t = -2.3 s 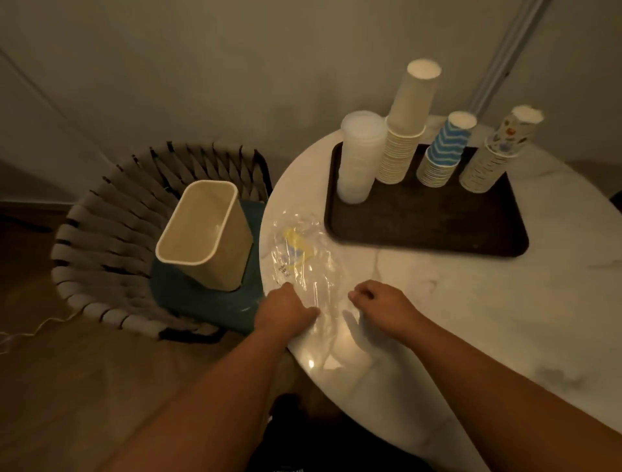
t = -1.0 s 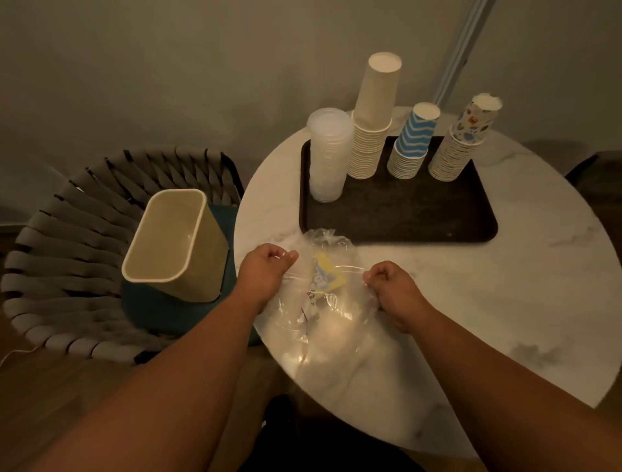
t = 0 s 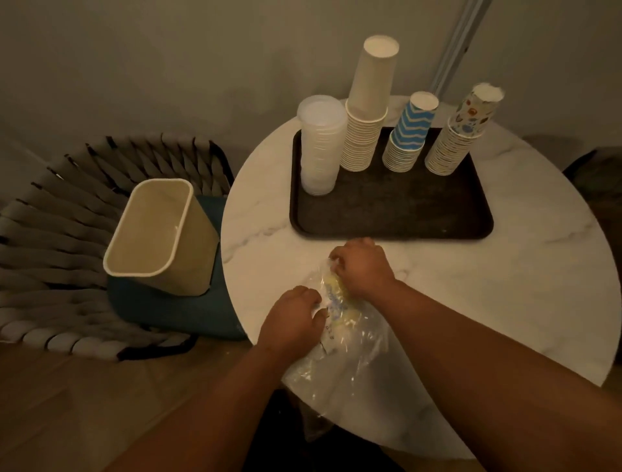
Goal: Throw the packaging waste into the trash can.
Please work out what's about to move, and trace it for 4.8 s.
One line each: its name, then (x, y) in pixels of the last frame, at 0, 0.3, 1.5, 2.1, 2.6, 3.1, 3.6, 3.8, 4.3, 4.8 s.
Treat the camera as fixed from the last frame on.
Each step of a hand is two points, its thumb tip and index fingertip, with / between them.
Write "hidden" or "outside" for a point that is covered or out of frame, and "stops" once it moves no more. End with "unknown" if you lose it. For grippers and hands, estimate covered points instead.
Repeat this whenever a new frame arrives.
clear plastic wrapper with yellow label: (337, 333) (330, 251) (324, 314) (308, 301) (298, 298) (296, 293) (289, 292) (293, 294) (289, 289) (318, 314)
left hand: (324, 305)/(317, 296) (309, 264)/(277, 233) (292, 351)/(323, 301) (279, 295)/(284, 300) (275, 309)/(273, 307) (241, 278)/(242, 273) (319, 319)/(316, 280) (312, 318)/(301, 277) (306, 314)/(310, 281) (309, 336)/(313, 332)
right hand: (332, 259)/(329, 248) (373, 207)/(369, 206) (359, 349)/(351, 331) (347, 320)/(345, 298) (331, 293)/(339, 301) (333, 273)/(354, 286) (326, 279)/(335, 256) (308, 314)/(315, 275) (317, 301)/(325, 266) (375, 312)/(372, 274)

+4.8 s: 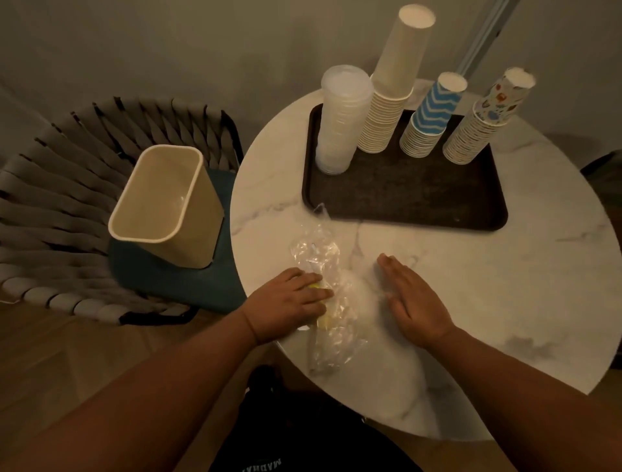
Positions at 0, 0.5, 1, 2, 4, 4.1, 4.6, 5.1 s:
clear plastic wrapper with yellow label: (326, 292) (319, 252) (320, 252) (331, 224) (208, 221) (208, 218) (207, 222) (197, 212)
left hand: (315, 313)/(318, 309) (309, 267)/(314, 257) (305, 253)/(300, 243) (338, 239)/(342, 228) (205, 207)/(202, 212) (206, 207)/(198, 207) (199, 219)/(198, 215) (191, 204)/(185, 204)
right hand: (384, 293)/(383, 256) (322, 263)/(327, 263) (324, 261)/(344, 226) (342, 217)/(335, 215) (192, 175)/(207, 159) (191, 175)/(206, 157) (188, 174)/(201, 155) (181, 175)/(196, 157)

